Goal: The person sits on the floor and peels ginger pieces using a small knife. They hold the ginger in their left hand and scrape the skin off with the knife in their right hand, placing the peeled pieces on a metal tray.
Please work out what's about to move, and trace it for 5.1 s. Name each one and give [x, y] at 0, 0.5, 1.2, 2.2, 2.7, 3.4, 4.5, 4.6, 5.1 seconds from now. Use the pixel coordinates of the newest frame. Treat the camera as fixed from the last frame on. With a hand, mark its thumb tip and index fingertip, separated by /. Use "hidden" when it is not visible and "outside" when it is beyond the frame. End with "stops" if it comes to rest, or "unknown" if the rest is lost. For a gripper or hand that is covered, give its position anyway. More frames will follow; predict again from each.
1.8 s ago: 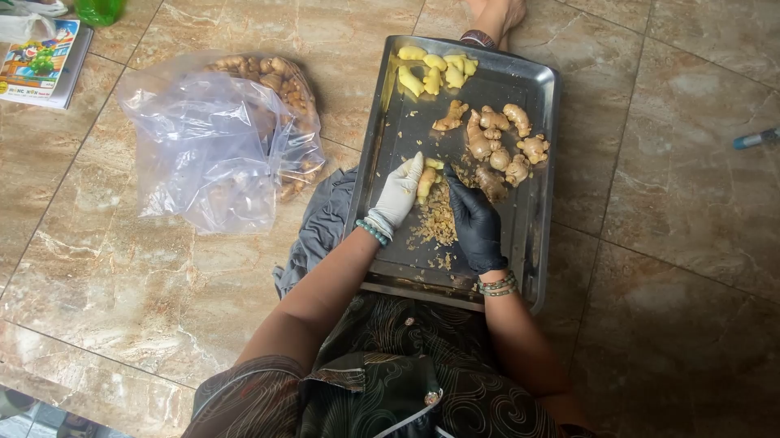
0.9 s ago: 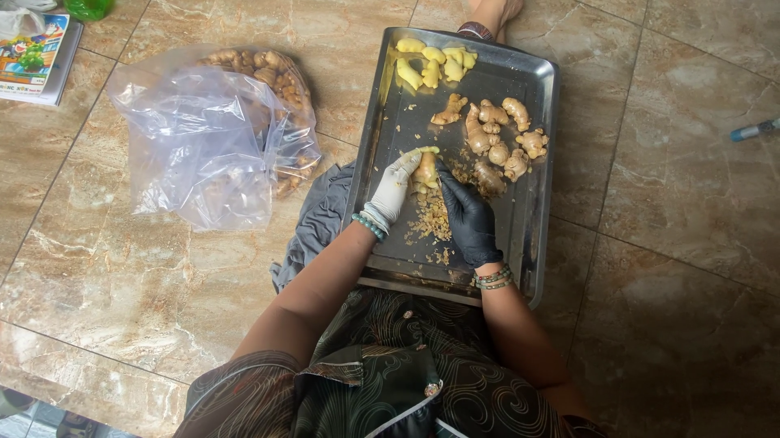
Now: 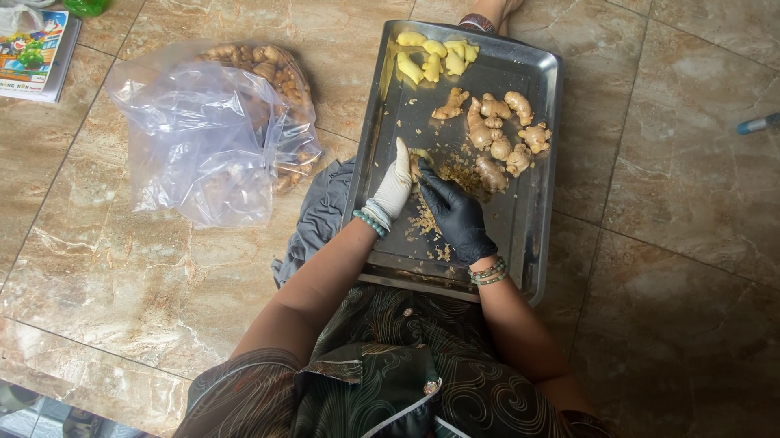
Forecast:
left hand: [401, 139]/[434, 166] [401, 140]/[425, 185] [410, 145]/[426, 194] [406, 142]/[427, 189] [396, 137]/[431, 160] [404, 140]/[438, 164] [413, 133]/[441, 177] [410, 135]/[439, 170] [412, 137]/[422, 171]

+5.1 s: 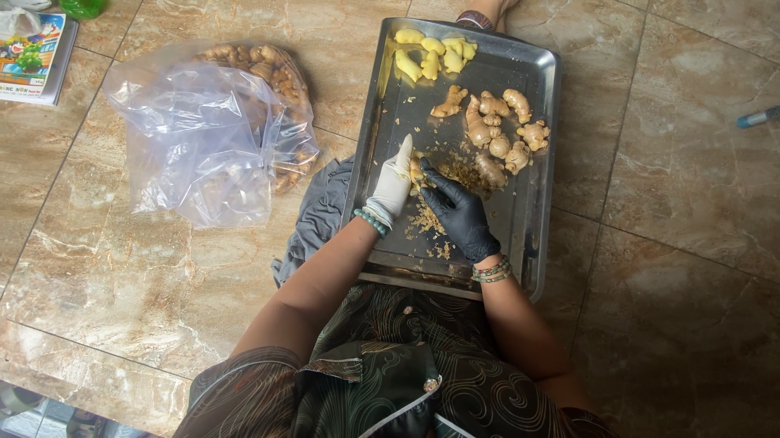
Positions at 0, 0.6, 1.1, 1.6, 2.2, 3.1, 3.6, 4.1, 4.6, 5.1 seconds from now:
partly peeled ginger piece: [416, 172] [418, 174] [418, 174] [418, 175] [417, 173] [412, 173] [410, 172] [419, 170] [429, 162] [426, 173]
small knife: [423, 162] [423, 162] [424, 162] [422, 159] [423, 165] [417, 164] [418, 167] [438, 173] [449, 157] [435, 164]
left hand: [410, 136]/[421, 170] [415, 144]/[424, 167] [414, 140]/[421, 176] [407, 141]/[422, 174] [418, 142]/[428, 166] [410, 138]/[422, 167] [399, 132]/[419, 163] [403, 140]/[428, 164] [424, 147]/[430, 148] [421, 154]/[435, 157]
right hand: [421, 191]/[423, 171] [422, 184]/[422, 176] [426, 189]/[426, 176] [431, 191]/[430, 172] [424, 191]/[427, 175] [422, 189]/[420, 176] [420, 193]/[418, 177] [439, 181]/[441, 171] [441, 186]/[449, 165] [431, 190]/[434, 169]

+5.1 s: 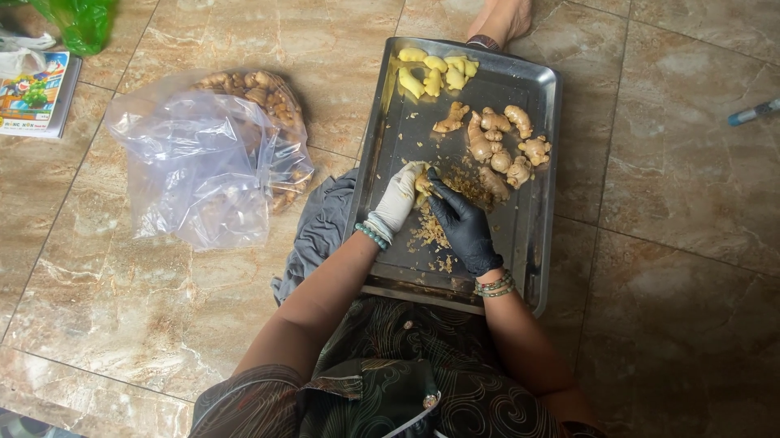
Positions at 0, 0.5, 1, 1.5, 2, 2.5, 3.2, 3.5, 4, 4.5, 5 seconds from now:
partly peeled ginger piece: [423, 184] [426, 186] [428, 181] [425, 186] [423, 185] [425, 184] [412, 170] [417, 171] [419, 175] stops
small knife: [431, 175] [432, 181] [445, 163] [428, 174] [427, 177] [429, 182] [449, 165] [449, 174] [428, 176] stops
left hand: [418, 166]/[431, 169] [424, 166]/[437, 169] [422, 166]/[431, 166] [424, 162]/[431, 168] [423, 163]/[433, 169] [420, 162]/[437, 169] [386, 147]/[416, 154] [394, 147]/[429, 153] [413, 156]/[434, 161] [423, 157]/[439, 167] [420, 155]/[439, 165]
right hand: [429, 200]/[430, 180] [431, 196]/[433, 190] [443, 190]/[445, 169] [430, 201]/[429, 181] [429, 204]/[425, 189] [426, 196]/[428, 191] [442, 200]/[442, 175] [444, 195]/[446, 171] [424, 203]/[427, 182] [421, 201]/[423, 182] [427, 204]/[430, 183]

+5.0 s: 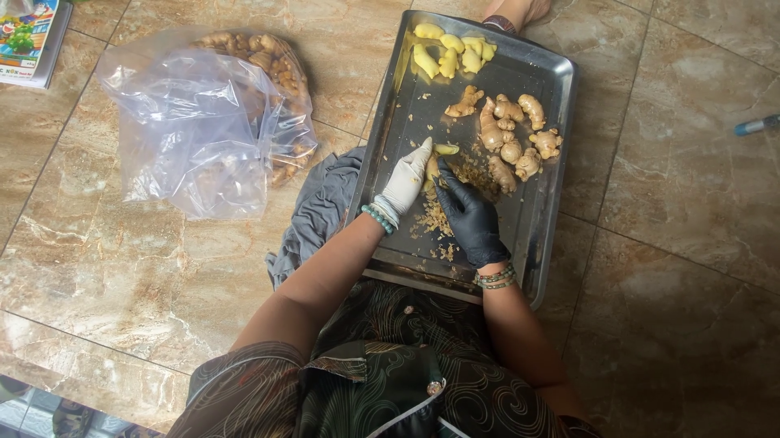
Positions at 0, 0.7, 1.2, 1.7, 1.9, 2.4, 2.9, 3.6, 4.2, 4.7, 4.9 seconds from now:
left hand: [434, 140]/[451, 152] [433, 137]/[447, 163] [425, 135]/[437, 179] [430, 135]/[434, 174] [424, 135]/[430, 177] [427, 138]/[443, 157] [419, 139]/[437, 156] [421, 139]/[434, 162] [422, 140]/[438, 144] [416, 137]/[439, 152] [426, 140]/[443, 152]
right hand: [436, 191]/[441, 170] [438, 190]/[438, 171] [448, 180]/[445, 164] [432, 185]/[432, 172] [443, 182]/[440, 171] [430, 185]/[431, 173] [431, 185]/[437, 160] [430, 185]/[430, 172] [434, 188]/[436, 165] [443, 182]/[446, 158] [433, 187]/[435, 165]

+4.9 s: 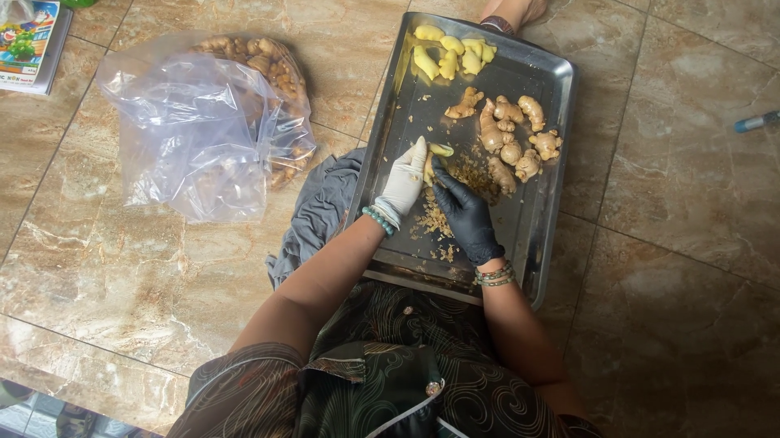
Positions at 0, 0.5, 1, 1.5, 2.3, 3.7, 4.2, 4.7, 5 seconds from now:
left hand: [424, 140]/[441, 151] [433, 149]/[432, 143] [412, 134]/[429, 154] [420, 134]/[435, 157] [423, 133]/[434, 154] [428, 139]/[441, 157] [426, 142]/[436, 169] [438, 168]/[444, 175] [436, 157]/[444, 169]

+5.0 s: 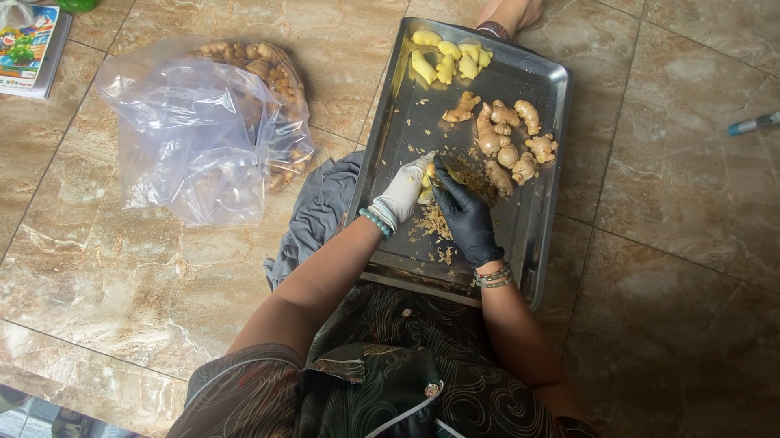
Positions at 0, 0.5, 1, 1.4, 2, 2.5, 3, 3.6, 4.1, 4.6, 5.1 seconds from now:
partly peeled ginger piece: [428, 180] [430, 178] [425, 177] [427, 176] [426, 176] [426, 176] [429, 171] [428, 175] [429, 175] [433, 178] [442, 173]
small knife: [436, 159] [440, 161] [434, 160] [433, 161] [434, 162] [433, 163] [446, 155] [439, 162] [443, 157] [445, 162] [417, 176]
left hand: [434, 159]/[442, 171] [430, 154]/[435, 168] [422, 141]/[424, 178] [429, 147]/[432, 173] [422, 146]/[427, 175] [422, 145]/[424, 176] [412, 134]/[429, 172] [410, 137]/[431, 174] [415, 144]/[430, 175] [421, 149]/[431, 176] [428, 153]/[446, 178]
right hand: [431, 188]/[433, 167] [439, 184]/[438, 167] [430, 191]/[434, 165] [431, 184]/[429, 172] [432, 187]/[430, 173] [432, 187]/[430, 175] [451, 178]/[449, 165] [435, 184]/[436, 168] [435, 184]/[443, 160] [445, 183]/[445, 171] [420, 203]/[419, 178]

